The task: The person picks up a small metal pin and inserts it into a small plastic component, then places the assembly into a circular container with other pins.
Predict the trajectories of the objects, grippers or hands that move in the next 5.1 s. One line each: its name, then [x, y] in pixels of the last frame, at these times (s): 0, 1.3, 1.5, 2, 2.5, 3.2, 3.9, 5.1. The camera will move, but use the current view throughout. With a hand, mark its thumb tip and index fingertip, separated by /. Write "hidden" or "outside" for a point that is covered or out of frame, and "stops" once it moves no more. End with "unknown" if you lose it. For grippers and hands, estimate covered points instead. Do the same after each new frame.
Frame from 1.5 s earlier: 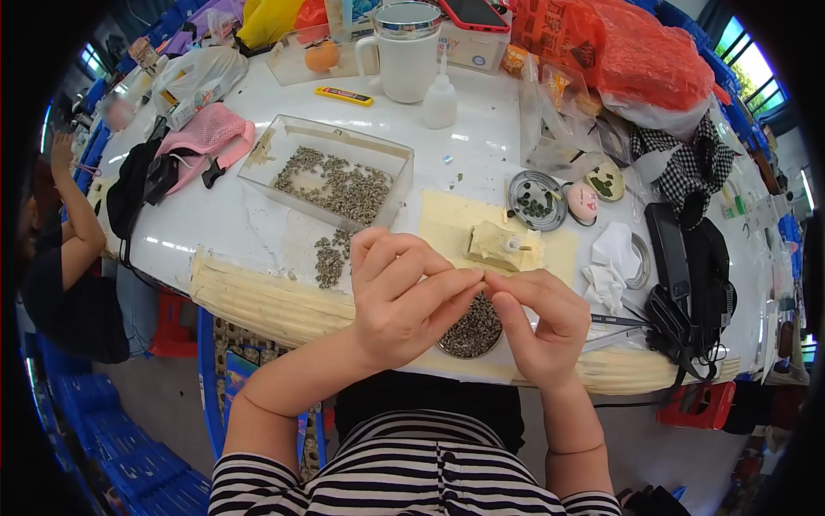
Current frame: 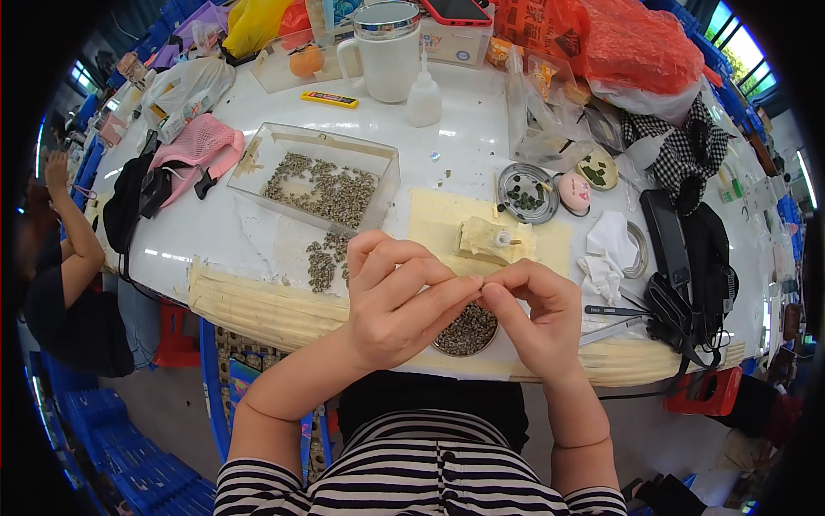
left hand: [461, 295]/[471, 279] [459, 305]/[474, 284] [455, 304]/[475, 281] [460, 306]/[475, 285] [468, 303]/[474, 286] [465, 309]/[479, 290] [450, 283]/[461, 265] [470, 305]/[472, 289]
right hand: [481, 292]/[483, 287] [484, 294]/[484, 294] [487, 290]/[486, 290] [486, 295]/[483, 295] [487, 290]/[477, 293] [488, 293]/[476, 294] [476, 288]/[476, 268] [487, 292]/[472, 290]

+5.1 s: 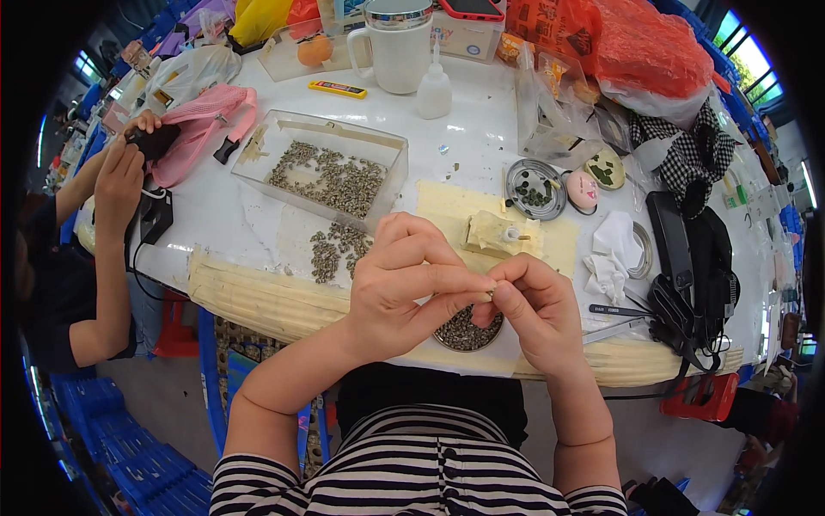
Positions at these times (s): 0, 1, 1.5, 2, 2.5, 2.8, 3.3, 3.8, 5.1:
small metal component: [492, 292] [486, 275] [490, 283] [476, 276] [478, 271] [481, 272] [481, 266] [475, 267] [491, 284]
left hand: [476, 300]/[480, 283] [469, 284]/[477, 268] [473, 287]/[482, 271] [460, 273]/[475, 257] [465, 272]/[469, 256] [464, 269]/[469, 258] [464, 270]/[467, 256] [459, 273]/[468, 259] [472, 287]/[481, 274]
right hand: [494, 287]/[479, 284] [493, 284]/[489, 268] [489, 288]/[486, 278] [476, 292]/[479, 274] [482, 284]/[485, 261] [485, 278]/[489, 259] [490, 284]/[484, 257] [496, 293]/[477, 259] [496, 286]/[485, 274]

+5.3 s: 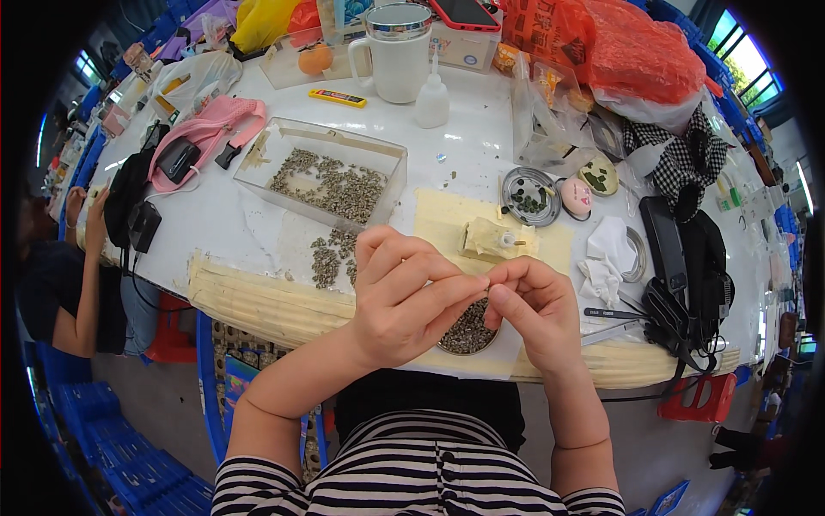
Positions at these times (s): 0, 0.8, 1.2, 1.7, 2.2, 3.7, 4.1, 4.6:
right hand: [491, 292]/[482, 280] [489, 292]/[489, 280] [487, 293]/[480, 286] [480, 289]/[486, 265] [478, 295]/[482, 274] stops

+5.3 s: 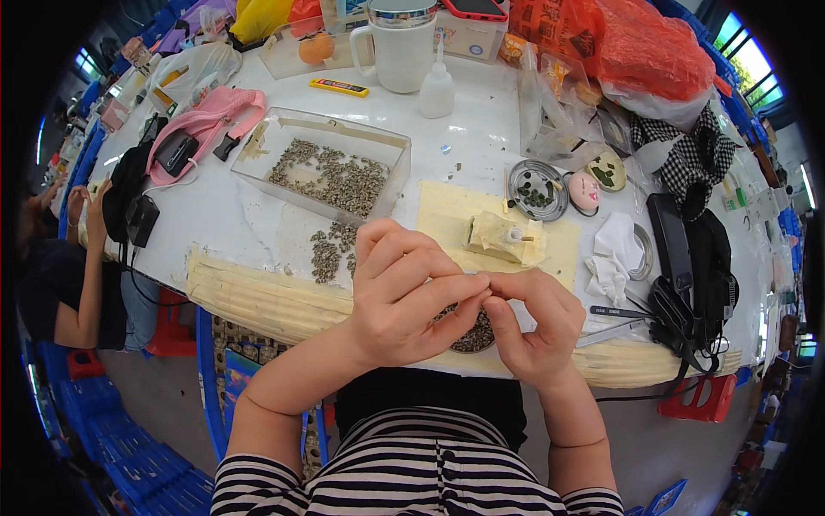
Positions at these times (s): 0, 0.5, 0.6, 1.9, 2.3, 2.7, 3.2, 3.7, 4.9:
small metal component: [489, 290] [490, 292] [489, 292] [488, 288] [489, 289] [489, 290] [492, 286] [508, 298] [503, 301]
left hand: [466, 289]/[480, 281] [467, 290]/[480, 280] [468, 290]/[480, 280] [468, 290]/[479, 280] [467, 290]/[478, 280] [467, 290]/[478, 280] [469, 285]/[479, 277] [451, 314]/[455, 308] [455, 305]/[451, 300]
right hand: [478, 296]/[484, 280] [477, 298]/[484, 283] [478, 298]/[485, 283] [480, 296]/[489, 283] [480, 296]/[489, 283] [480, 295]/[488, 282] [484, 290]/[494, 277] [507, 302]/[514, 293] [506, 300]/[508, 298]

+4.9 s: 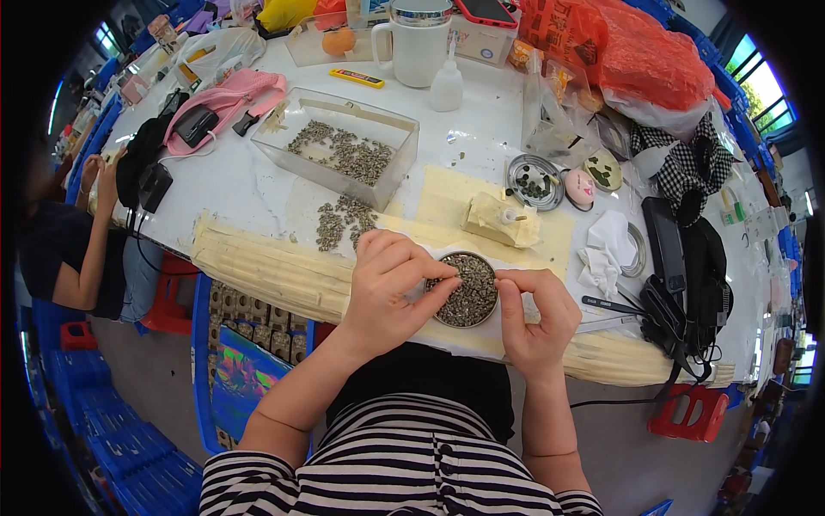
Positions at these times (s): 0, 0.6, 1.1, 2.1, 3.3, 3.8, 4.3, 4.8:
small metal component: [496, 280] [465, 278] [469, 300] [464, 288] [467, 291] [465, 289] hidden hidden
left hand: [451, 283]/[447, 276] [453, 289]/[453, 278] [455, 312]/[465, 296] [451, 298]/[455, 285] [453, 299]/[460, 286] [455, 299]/[458, 286] [448, 291]/[458, 277] [444, 284]/[451, 271]
right hand: [499, 280]/[502, 277] [477, 296]/[473, 277] [469, 301]/[475, 297] [472, 303]/[472, 287] [468, 300]/[473, 288] [467, 298]/[471, 283] [520, 328]/[518, 315] unknown

